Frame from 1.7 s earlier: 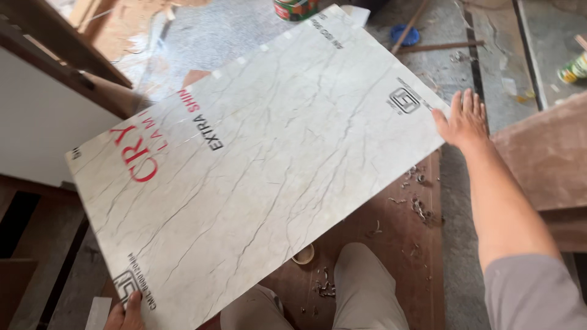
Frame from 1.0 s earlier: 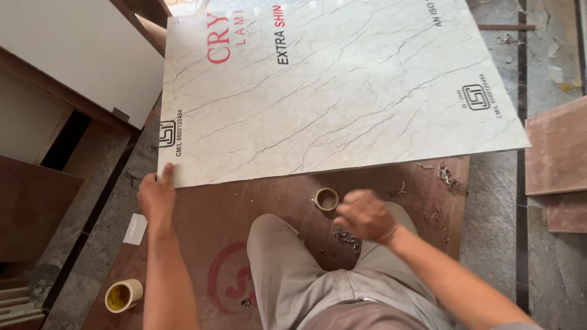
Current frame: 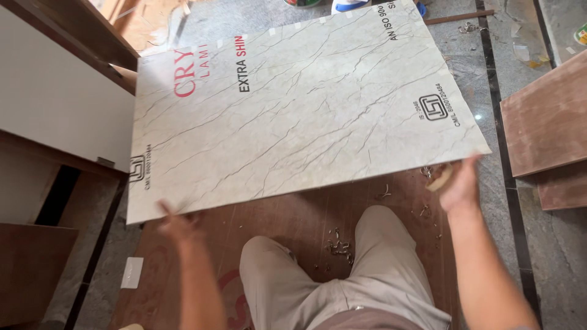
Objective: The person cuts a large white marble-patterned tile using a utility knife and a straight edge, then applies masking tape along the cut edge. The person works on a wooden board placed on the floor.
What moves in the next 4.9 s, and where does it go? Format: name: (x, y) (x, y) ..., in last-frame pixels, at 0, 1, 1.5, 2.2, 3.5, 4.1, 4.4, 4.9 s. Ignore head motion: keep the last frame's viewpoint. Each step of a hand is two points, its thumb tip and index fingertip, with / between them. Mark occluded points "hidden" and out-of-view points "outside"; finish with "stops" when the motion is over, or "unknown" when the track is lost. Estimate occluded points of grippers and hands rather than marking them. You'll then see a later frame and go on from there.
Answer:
white marble-patterned panel: (293, 108) (279, 93) (279, 93) (279, 93) (297, 82) stops
narrow masking tape roll: (439, 178) (417, 179) (433, 214) (434, 171) hidden (405, 201) (436, 215) (431, 191)
left hand: (157, 192)/(171, 199) (215, 178)/(215, 182) (439, 209)/(430, 192) (454, 146)/(449, 143) (440, 143)/(447, 120) (450, 131)/(449, 116) (449, 188)/(451, 152) (436, 201)/(432, 189)
right hand: (467, 145)/(441, 143) (417, 171)/(427, 155) (437, 230)/(448, 196) (445, 159)/(439, 161) (442, 140)/(435, 142) (416, 167)/(407, 167) (438, 210)/(442, 187) (427, 208)/(437, 179)

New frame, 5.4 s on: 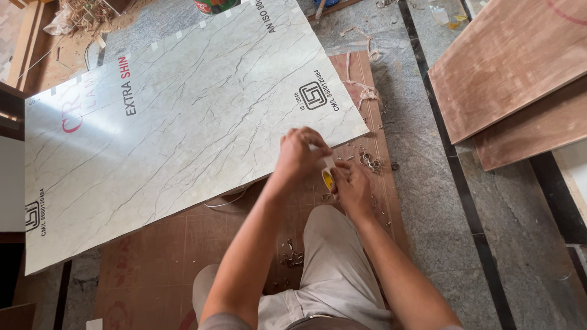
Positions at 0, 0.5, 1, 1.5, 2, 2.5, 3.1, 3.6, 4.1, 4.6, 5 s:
white marble-patterned panel: (186, 108) (186, 108) (188, 109) (185, 111) (183, 112) (183, 112) (183, 112) (182, 113) (180, 113) (175, 119) (175, 119)
narrow masking tape roll: (328, 179) (327, 173) (318, 198) (309, 222) (330, 200) (298, 183) (301, 186) (293, 201) (286, 216) (307, 207) (280, 206)
left hand: (328, 153)/(325, 153) (329, 143)/(319, 131) (324, 151)/(321, 130) (326, 137)/(323, 124) (330, 207)/(325, 202) (292, 155)/(288, 154) (296, 157)/(289, 150) (294, 166)/(289, 143) (299, 158)/(294, 143) (309, 216)/(293, 195) (278, 187)/(276, 185)
right hand: (332, 169)/(335, 165) (331, 161)/(331, 157) (325, 148)/(322, 144) (306, 194)/(306, 184) (335, 210)/(337, 181) (302, 178)/(305, 172) (304, 174)/(304, 171) (298, 159)/(293, 155) (283, 184)/(281, 183) (314, 219)/(319, 185) (284, 201)/(286, 190)

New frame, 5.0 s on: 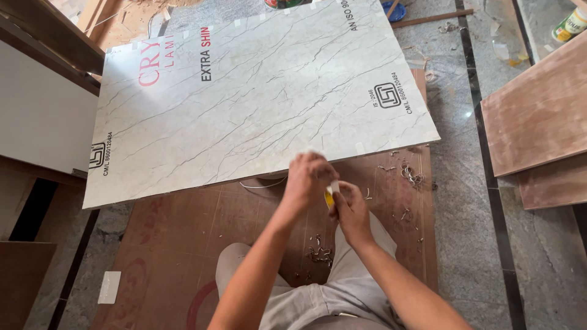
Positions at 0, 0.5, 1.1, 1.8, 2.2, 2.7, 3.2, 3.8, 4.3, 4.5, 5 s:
white marble-patterned panel: (259, 90) (259, 90) (258, 92) (256, 92) (256, 92) (256, 92) (258, 92) (266, 88) (263, 76) (253, 87) (247, 98)
narrow masking tape roll: (330, 197) (322, 187) (326, 198) (331, 211) (297, 208) (290, 193) (297, 213) (304, 236) (297, 226) (282, 235) (277, 206)
left hand: (335, 177)/(333, 175) (328, 160)/(322, 147) (327, 167)/(323, 150) (332, 206)/(312, 180) (302, 183)/(300, 183) (297, 166)/(288, 150) (293, 177)/(290, 157) (284, 169)/(282, 160) (281, 178)/(280, 167) (258, 193)/(255, 177) (251, 213)/(226, 184)
right hand: (336, 193)/(338, 183) (326, 177)/(326, 174) (323, 161)/(317, 160) (331, 217)/(332, 192) (301, 195)/(304, 188) (295, 178)/(295, 176) (289, 172)/(282, 167) (297, 212)/(297, 203) (296, 217)/(294, 218) (285, 234)/(282, 237) (280, 221)/(285, 193)

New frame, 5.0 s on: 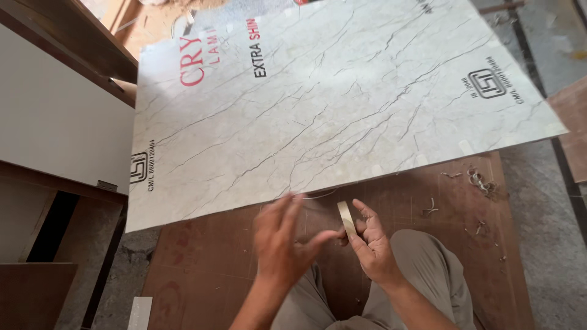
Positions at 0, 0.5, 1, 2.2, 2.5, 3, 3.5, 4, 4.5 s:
narrow masking tape roll: (347, 220) (338, 222) (332, 201) (344, 243) (335, 232) (310, 209) (304, 210) (309, 238) (314, 264)
left hand: (330, 231)/(298, 196) (343, 202)/(341, 199) (337, 170)/(325, 155) (347, 196)/(338, 170) (338, 244)/(333, 233) (311, 181)/(307, 177) (309, 175)/(297, 163) (303, 186)/(300, 163) (316, 175)/(310, 160)
right hand: (351, 238)/(354, 205) (345, 214)/(348, 200) (335, 192)/(337, 188) (341, 247)/(340, 220) (339, 250)/(340, 214) (312, 203)/(313, 200) (308, 196)/(306, 196) (304, 183)/(298, 179) (304, 245)/(301, 230)

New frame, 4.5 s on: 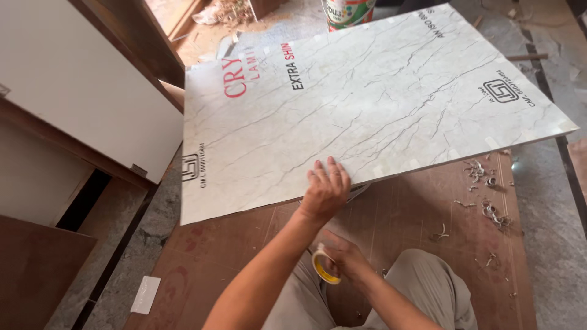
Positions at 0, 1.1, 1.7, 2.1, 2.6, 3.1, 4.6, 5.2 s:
white marble-patterned panel: (353, 99) (351, 105) (355, 104) (354, 101) (349, 103) (347, 107) (351, 102) (344, 110)
narrow masking tape roll: (327, 265) (313, 222) (306, 219) (312, 235) (318, 253) (316, 254) hidden (300, 275)
left hand: (339, 177)/(335, 163) (313, 190)/(310, 187) (312, 187)/(302, 172) (304, 195)/(302, 181) (315, 191)/(312, 179) (322, 265)/(319, 256) (285, 224)/(278, 197) (287, 206)/(282, 197)
right hand: (319, 243)/(317, 231) (317, 215)/(318, 209) (312, 208)/(310, 206) (305, 193)/(298, 202) (317, 233)/(314, 222) (327, 271)/(327, 235) (286, 216)/(280, 218) (291, 250)/(290, 236)

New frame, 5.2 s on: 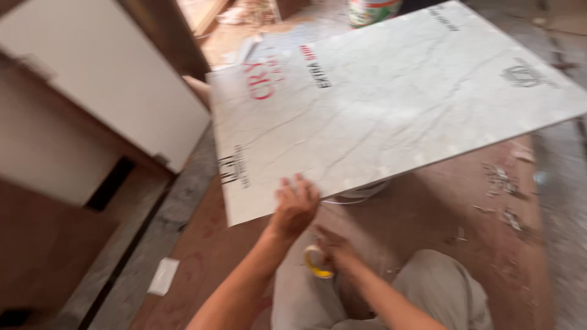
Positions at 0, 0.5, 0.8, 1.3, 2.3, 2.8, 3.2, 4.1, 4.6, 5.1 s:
white marble-patterned panel: (371, 96) (369, 100) (369, 100) (369, 100) (363, 98) (359, 103) (359, 103) (359, 103) (356, 97) (371, 93)
narrow masking tape roll: (318, 262) (325, 251) (307, 256) (294, 240) (280, 287) (311, 270) (267, 261) (258, 255) (290, 251) (322, 248)
left hand: (307, 193)/(304, 183) (328, 264)/(317, 242) (302, 239)/(300, 238) (293, 208)/(281, 193) (286, 212)/(281, 204) (312, 277)/(300, 261) (261, 240)/(256, 239) (254, 227)/(242, 213) (255, 236)/(248, 221) (253, 232)/(252, 223)
right hand: (310, 236)/(309, 224) (333, 270)/(330, 232) (309, 251)/(312, 229) (296, 232)/(298, 225) (277, 252)/(275, 262) (319, 280)/(318, 241) (273, 259)/(273, 248) (260, 246)/(260, 245) (253, 230)/(247, 235) (327, 221)/(316, 234)

